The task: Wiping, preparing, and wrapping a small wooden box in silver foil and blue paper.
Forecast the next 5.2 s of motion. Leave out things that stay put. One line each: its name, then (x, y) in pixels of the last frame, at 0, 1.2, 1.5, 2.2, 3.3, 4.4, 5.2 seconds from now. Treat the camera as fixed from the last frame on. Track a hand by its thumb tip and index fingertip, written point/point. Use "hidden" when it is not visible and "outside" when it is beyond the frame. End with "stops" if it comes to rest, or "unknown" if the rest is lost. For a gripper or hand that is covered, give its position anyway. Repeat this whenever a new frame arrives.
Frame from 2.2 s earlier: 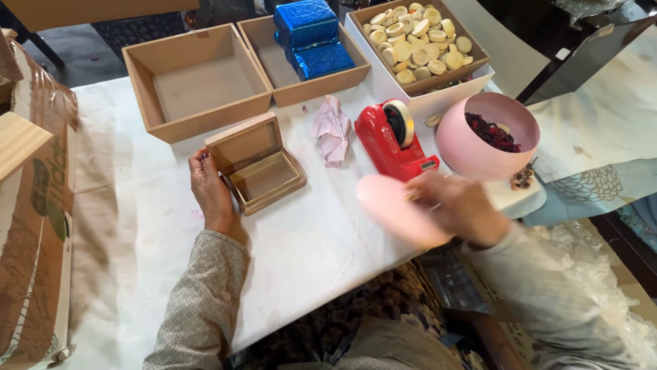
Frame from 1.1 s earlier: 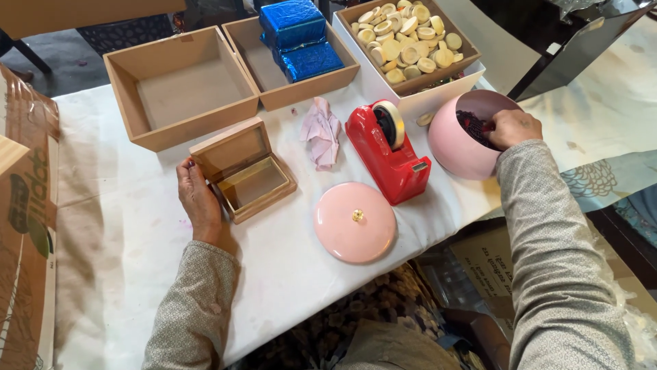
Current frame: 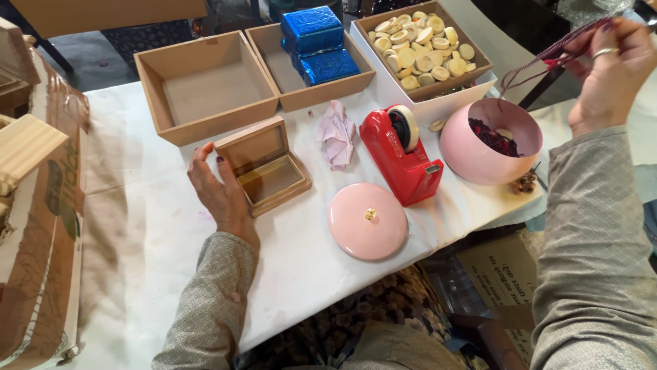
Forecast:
dark red cord bundle: (544, 60) (283, 160) (277, 157) (285, 150) (246, 183) stops
left hand: (220, 161)/(212, 147) (283, 177)/(286, 173) (256, 168)/(265, 170) (222, 156)/(233, 165) (173, 162)/(194, 169) (204, 161)/(219, 168) (252, 166)/(249, 157)
right hand: (600, 35)/(599, 39) (310, 139)/(305, 136) (322, 138)/(317, 138) (370, 92)/(366, 97) (289, 127)/(287, 127) (261, 168)/(259, 160) (260, 161)/(254, 160)

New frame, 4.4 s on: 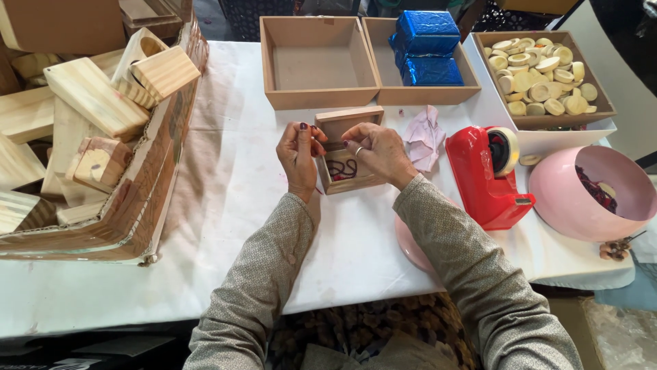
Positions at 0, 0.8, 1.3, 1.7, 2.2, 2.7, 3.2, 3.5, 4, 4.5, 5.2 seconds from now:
round pink lid with gold knob: (411, 242) (411, 242) (411, 242) (411, 242) (411, 242) (411, 242) (411, 242) (411, 242) (411, 242) (411, 242) (477, 225)
dark red cord bundle: (339, 162) (346, 156) (393, 113) (379, 137) (381, 136) (359, 164) (350, 169) stops
left hand: (304, 125)/(313, 136) (349, 141)/(346, 132) (360, 156)/(360, 147) (335, 140)/(339, 133) (323, 136)/(327, 128) (323, 135)/(327, 128) (322, 136)/(326, 129) (320, 136)/(320, 125) (318, 131)/(313, 117) (310, 129)/(312, 119) (310, 131)/(314, 127)
right hand: (349, 146)/(348, 138) (356, 138)/(348, 136) (424, 73)/(415, 73) (406, 91)/(397, 95) (415, 84)/(405, 86) (388, 124)/(382, 121) (384, 141)/(380, 137) (382, 149)/(383, 145) (359, 165)/(367, 165) (431, 213)/(433, 201) (463, 225)/(462, 212)

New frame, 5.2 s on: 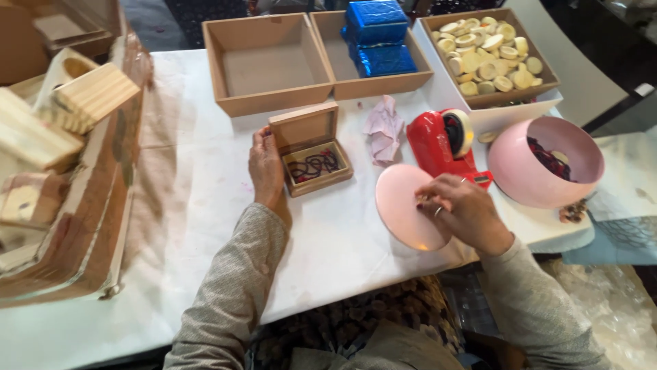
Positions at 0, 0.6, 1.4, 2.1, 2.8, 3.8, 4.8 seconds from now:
small hinged wooden box: (310, 150) (311, 150) (310, 149) (314, 151) (320, 162) (324, 152) (338, 154)
round pink lid with gold knob: (413, 207) (570, 146) (565, 145) (573, 147) stops
light pink cloth: (383, 131) (383, 131) (383, 131) (383, 131) hidden (380, 126) (358, 119)
left hand: (267, 133)/(272, 128) (271, 134)/(277, 132) (271, 134)/(275, 130) (265, 132)/(280, 132) (300, 157)/(298, 148) (327, 181)/(296, 130) (340, 171)/(304, 129)
right hand: (422, 208)/(420, 195) (576, 140)/(581, 138) (571, 138)/(572, 138) (366, 112)/(358, 99) (346, 142)/(344, 145) (376, 139)/(376, 113) (360, 122)/(353, 125)

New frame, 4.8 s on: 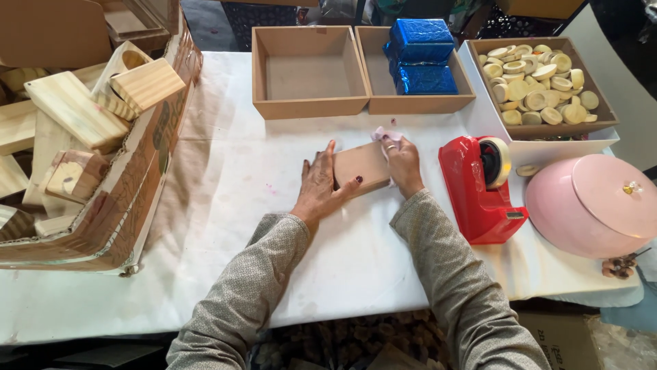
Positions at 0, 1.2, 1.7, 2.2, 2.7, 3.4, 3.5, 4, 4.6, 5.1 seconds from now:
small hinged wooden box: (360, 169) (356, 160) (342, 159) (345, 153) (303, 150) (330, 154) (318, 150) (345, 168) (353, 166) (319, 152)
light pink cloth: (385, 137) (384, 155) (379, 158) (372, 154) (348, 167) (370, 159) (359, 163) (369, 140) (375, 133) (361, 162)
left hand: (360, 186)/(330, 141) (359, 182)/(342, 149) (320, 152)/(311, 155) (322, 157)/(309, 158) (302, 148)/(271, 137) (319, 155)/(306, 144) (307, 152)/(294, 146) (340, 170)/(316, 138) (329, 159)/(309, 146) (306, 151)/(294, 152)
right hand: (387, 140)/(380, 141) (394, 132)/(376, 139) (388, 138)/(371, 135) (383, 134)/(363, 130) (353, 158)/(337, 151) (378, 146)/(367, 144) (368, 148)/(356, 143) (371, 146)/(361, 140) (383, 136)/(370, 134) (369, 145)/(354, 138)

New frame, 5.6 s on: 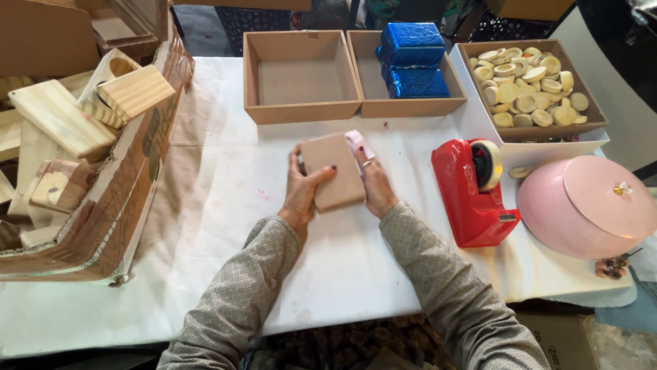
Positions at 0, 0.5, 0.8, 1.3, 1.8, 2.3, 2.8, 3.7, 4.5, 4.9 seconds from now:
small hinged wooden box: (333, 172) (331, 159) (333, 165) (344, 166) (333, 165) (346, 161) (305, 151) (329, 165) (342, 167) (342, 169)
light pink cloth: (356, 145) (371, 153) (370, 151) (317, 166) (372, 157) (376, 143) (345, 172) (325, 155) (400, 158) (400, 158)
left hand: (332, 170)/(305, 142) (302, 156)/(287, 151) (321, 163)/(309, 152) (320, 163)/(311, 152) (328, 164)/(311, 152) (331, 169)/(308, 149) (309, 155)/(267, 138) (335, 167)/(312, 143) (332, 167)/(315, 140) (325, 163)/(323, 166)
right hand: (360, 148)/(345, 143) (367, 145)/(358, 139) (373, 145)/(360, 138) (322, 187)/(313, 164) (372, 149)/(364, 141) (374, 142)/(362, 138) (335, 166)/(333, 141) (333, 175)/(324, 150) (367, 146)/(367, 133) (304, 224)/(305, 206)

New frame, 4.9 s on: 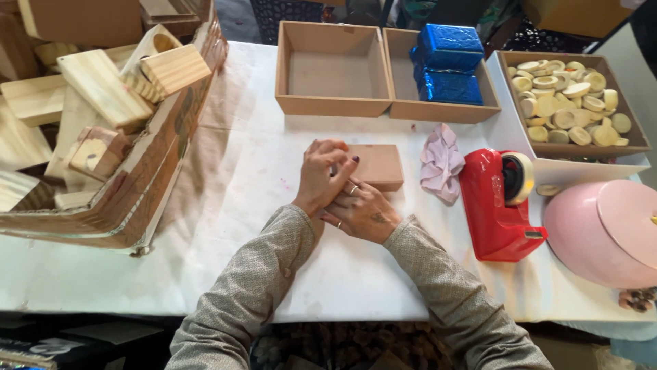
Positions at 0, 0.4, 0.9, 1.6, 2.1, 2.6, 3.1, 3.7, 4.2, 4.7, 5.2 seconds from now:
small hinged wooden box: (370, 166) (370, 166) (370, 166) (362, 159) (345, 151) stops
left hand: (351, 158)/(348, 161) (359, 175)/(352, 176) (362, 177)/(353, 172) (155, 256)/(152, 239) outside outside outside outside outside outside outside
right hand: (324, 217)/(326, 200) (323, 212)/(332, 197) (325, 200)/(328, 178) (344, 174)/(346, 153) (340, 165)/(344, 155) stops

